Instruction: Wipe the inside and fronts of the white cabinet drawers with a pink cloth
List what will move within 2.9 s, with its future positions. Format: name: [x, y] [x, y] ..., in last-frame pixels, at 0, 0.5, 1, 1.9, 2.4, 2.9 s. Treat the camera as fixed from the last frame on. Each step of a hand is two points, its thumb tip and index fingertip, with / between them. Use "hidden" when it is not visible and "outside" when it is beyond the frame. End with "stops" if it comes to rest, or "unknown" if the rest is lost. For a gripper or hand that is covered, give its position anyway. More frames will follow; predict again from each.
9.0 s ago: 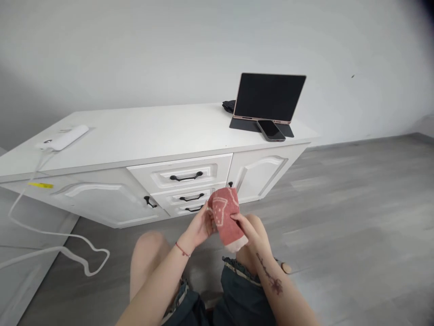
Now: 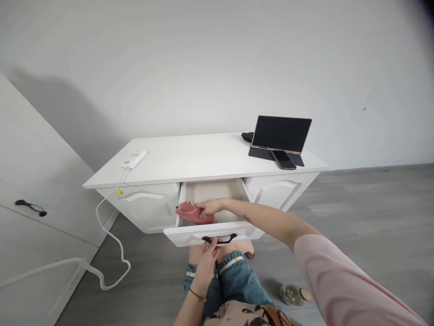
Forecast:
pink patterned cloth: [193, 214] [174, 226] [220, 220] [221, 235] [181, 247] [218, 243]
right hand: [201, 218]/[193, 215] [177, 246]/[164, 232] [227, 239]/[217, 224] [222, 247]/[214, 241] [184, 261]/[179, 260] [220, 256]/[210, 250]

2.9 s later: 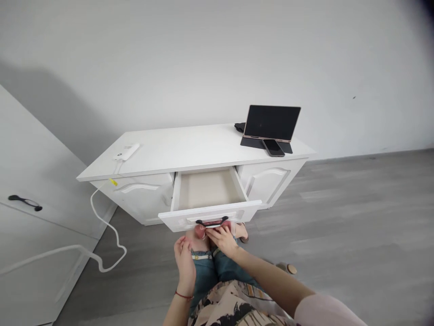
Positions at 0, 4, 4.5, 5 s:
pink patterned cloth: [212, 227] [255, 261] [266, 228] [263, 232]
left hand: [188, 238]/[186, 238] [195, 225]/[195, 219] [200, 221]/[199, 219] [199, 205]/[199, 205]
right hand: [213, 238]/[205, 234] [253, 251]/[248, 258] [266, 220]/[256, 224] [260, 227]/[260, 227]

